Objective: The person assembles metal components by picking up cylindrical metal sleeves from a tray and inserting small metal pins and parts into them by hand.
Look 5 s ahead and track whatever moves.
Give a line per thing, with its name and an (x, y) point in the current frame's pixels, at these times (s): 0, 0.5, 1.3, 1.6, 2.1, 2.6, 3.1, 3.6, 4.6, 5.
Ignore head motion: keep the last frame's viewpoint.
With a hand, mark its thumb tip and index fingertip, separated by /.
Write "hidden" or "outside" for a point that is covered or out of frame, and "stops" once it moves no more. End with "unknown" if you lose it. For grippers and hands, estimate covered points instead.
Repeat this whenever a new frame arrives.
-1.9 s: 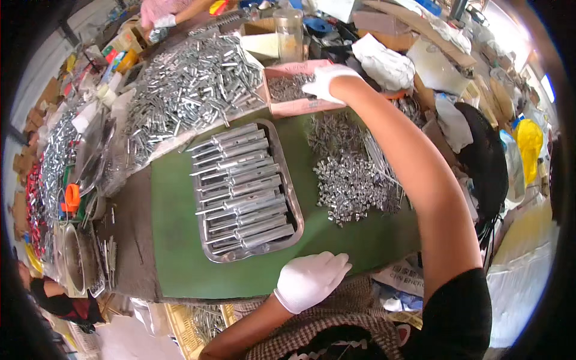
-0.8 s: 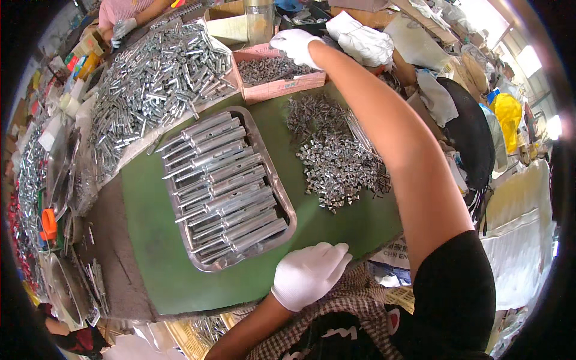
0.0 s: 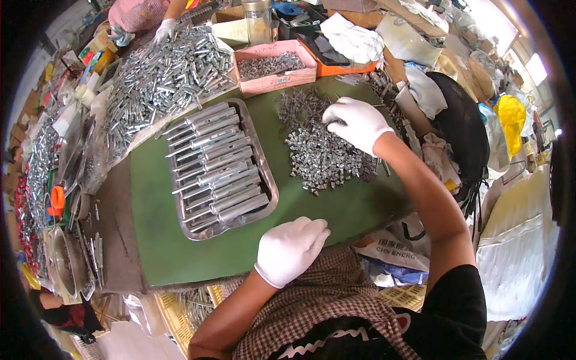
left hand: (322, 233)/(322, 228) (319, 191)/(320, 177) (332, 159)/(334, 145) (327, 162)/(327, 154) (320, 192)/(317, 188) (308, 181)/(306, 178) (330, 156)/(325, 153) (319, 199)/(317, 196) (328, 214)/(322, 215) (314, 190)/(312, 182)
right hand: (332, 124)/(331, 121) (336, 166)/(333, 156) (343, 157)/(344, 142) (339, 159)/(341, 145) (340, 168)/(339, 162) (338, 127)/(341, 125) (342, 151)/(344, 146) (335, 190)/(336, 184) (317, 118)/(313, 114) (324, 123)/(320, 121)

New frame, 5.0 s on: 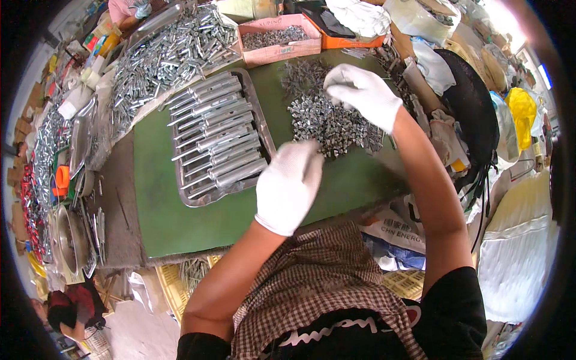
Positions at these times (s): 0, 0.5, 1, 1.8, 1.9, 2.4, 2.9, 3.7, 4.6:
left hand: (318, 157)/(316, 148) (320, 129)/(318, 128) (306, 177)/(311, 167) (309, 156)/(313, 144) (304, 126)/(306, 109) (323, 94)/(323, 85) (301, 100)/(296, 96) (318, 146)/(315, 141) (323, 178)/(318, 176)
right hand: (330, 91)/(327, 90) (333, 127)/(336, 121) (356, 133)/(359, 131) (324, 90)/(327, 83) (325, 95)/(323, 92) (333, 94)/(327, 98) (341, 98)/(342, 92) (351, 137)/(352, 133) (350, 139)/(350, 135)

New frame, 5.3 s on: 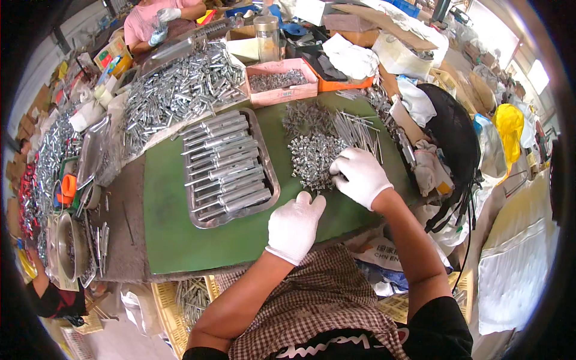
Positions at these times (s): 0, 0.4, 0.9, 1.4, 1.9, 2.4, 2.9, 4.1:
left hand: (312, 211)/(316, 206) (309, 184)/(308, 182) (338, 177)/(338, 163) (333, 190)/(327, 184) (300, 228)/(301, 225) (296, 231)/(297, 227) (303, 229)/(301, 214) (229, 174)/(231, 164)
right hand: (338, 179)/(338, 175) (336, 180)/(341, 175) (349, 172)/(346, 167) (345, 185)/(345, 178) (361, 167)/(359, 163) (320, 225)/(320, 217) (341, 181)/(342, 179) (340, 117)/(335, 116)

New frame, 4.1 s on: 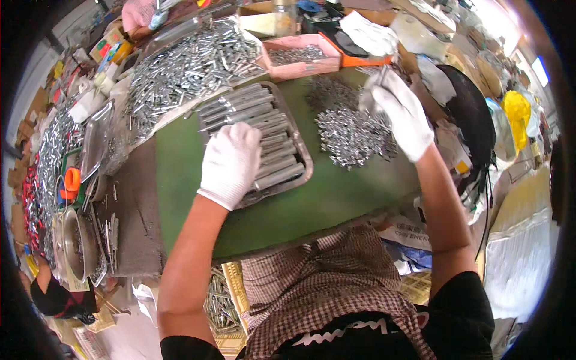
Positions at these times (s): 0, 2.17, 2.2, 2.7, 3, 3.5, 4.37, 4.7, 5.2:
metal sleeve with rod: (243, 142) (332, 213) (332, 212) (330, 212) (330, 212) (331, 213) (329, 215) (327, 217) (332, 203)
short metal punch tool: (380, 81) (384, 171) (382, 168) (369, 197) (372, 191) (378, 184) (394, 174) (385, 188) (390, 170)
left hand: (253, 148)/(254, 138) (340, 212)/(351, 203) (342, 211)/(353, 203) (342, 212)/(345, 199) (344, 212)/(347, 199) (343, 211)/(347, 200) (343, 211)/(351, 197) (344, 213)/(343, 202) (351, 197)/(346, 198)
right hand: (375, 88)/(367, 88) (374, 174)/(374, 172) (374, 168)/(375, 164) (364, 201)/(368, 194) (361, 194)/(363, 189) (368, 186)/(371, 183) (401, 158)/(386, 182) (394, 169)/(375, 195) (399, 152)/(383, 174)

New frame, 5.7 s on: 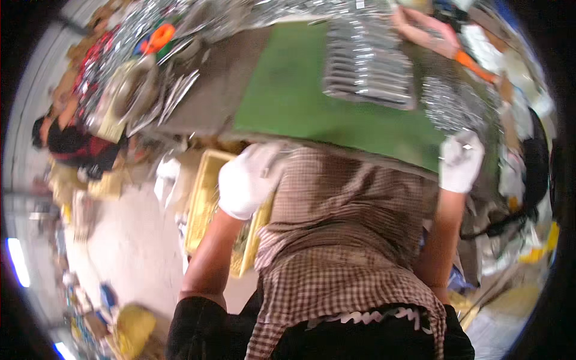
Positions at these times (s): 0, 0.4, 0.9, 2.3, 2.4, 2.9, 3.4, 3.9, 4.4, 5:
metal sleeve with rod: (378, 55) (378, 55) (378, 55) (364, 53) (360, 51) (414, 139) (401, 148) (402, 153) stops
short metal punch tool: (464, 148) hidden hidden hidden hidden (449, 152) (439, 159) (456, 142) (434, 165) (448, 143)
left hand: (283, 162)/(281, 146) (281, 188)/(282, 180) (300, 196)/(301, 195) (375, 69)/(376, 58) (372, 67)/(373, 56) (414, 153)/(426, 137) (408, 153)/(423, 149) (408, 158)/(416, 152) stops
right hand: (471, 134)/(461, 140) (462, 137)/(452, 125) (506, 162)/(512, 160) (511, 162)/(518, 157) (511, 170)/(513, 160) (448, 148)/(431, 141) (433, 156)/(426, 168) (450, 140)/(457, 139) (426, 164)/(430, 159) (441, 143)/(446, 140)

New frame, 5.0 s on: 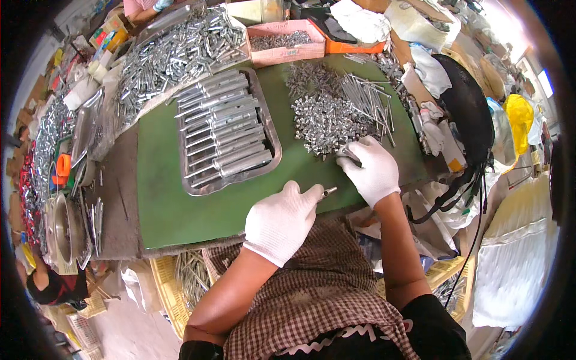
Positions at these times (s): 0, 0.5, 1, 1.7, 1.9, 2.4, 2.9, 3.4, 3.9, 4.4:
metal sleeve with rod: (241, 166) (241, 166) (241, 166) (241, 166) (241, 166) (241, 166) (241, 164) (249, 164) (292, 205) (289, 207)
short metal punch tool: (350, 157) (342, 195) (345, 184) (352, 181) (362, 175) (337, 178) (303, 157) (334, 189) (344, 185) (340, 155)
left hand: (309, 204)/(314, 193) (310, 205)/(315, 192) (308, 205)/(317, 188) (312, 206)/(312, 196) (315, 198)/(310, 196) (207, 247)/(200, 229) (250, 170)/(246, 156) (261, 167)/(257, 147) (299, 211)/(308, 188) (302, 204)/(308, 193)
right hand: (342, 162)/(347, 155) (339, 195)/(336, 192) (329, 190)/(335, 179) (352, 157)/(338, 184) (378, 151)/(354, 185) (342, 153)/(323, 148) (285, 163)/(279, 151) (326, 188)/(310, 175) (334, 186)/(325, 198) (335, 155)/(342, 150)

